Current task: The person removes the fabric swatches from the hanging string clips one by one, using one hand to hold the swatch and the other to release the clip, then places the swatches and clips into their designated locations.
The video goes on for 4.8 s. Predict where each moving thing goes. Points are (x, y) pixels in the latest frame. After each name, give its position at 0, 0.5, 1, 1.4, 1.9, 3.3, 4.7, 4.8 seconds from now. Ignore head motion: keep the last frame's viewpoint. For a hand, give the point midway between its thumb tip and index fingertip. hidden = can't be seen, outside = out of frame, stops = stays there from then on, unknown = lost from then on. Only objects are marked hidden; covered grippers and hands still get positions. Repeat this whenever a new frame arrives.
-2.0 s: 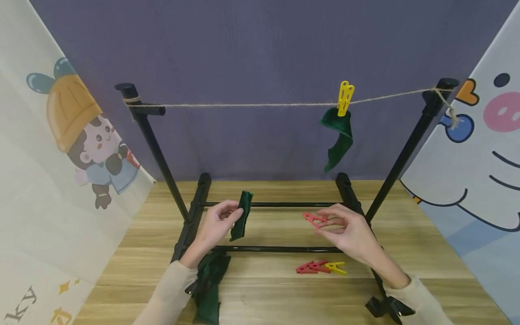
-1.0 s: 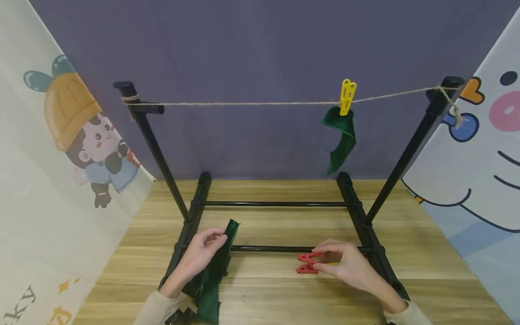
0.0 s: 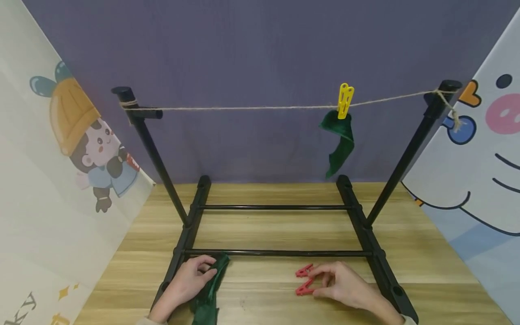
left hand: (218, 270) (213, 265) (218, 256) (223, 248) (231, 232) (259, 200) (285, 175) (288, 173)
right hand: (314, 289) (315, 288) (319, 274) (321, 259) (331, 232) (350, 183) (352, 141) (353, 136)

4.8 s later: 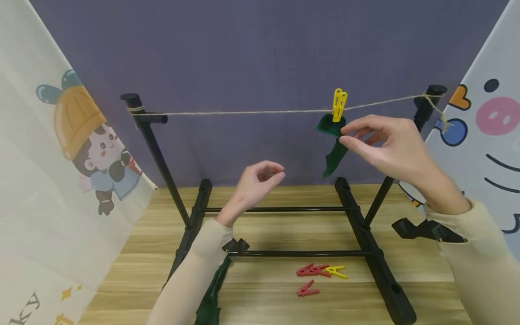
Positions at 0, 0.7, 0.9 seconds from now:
left hand: (286, 173) (315, 149) (324, 135)
right hand: (346, 137) (352, 96) (353, 87)

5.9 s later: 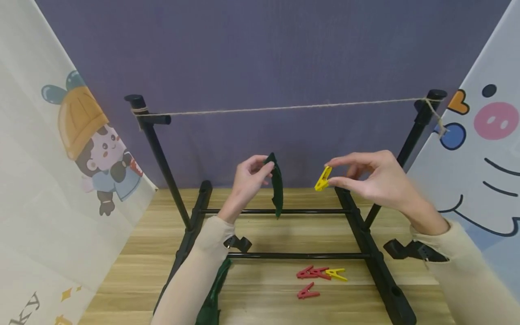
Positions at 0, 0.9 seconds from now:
dark green fabric swatch: (277, 184) (267, 208)
yellow clothespin: (323, 179) (316, 226)
left hand: (276, 162) (265, 190)
right hand: (335, 176) (322, 232)

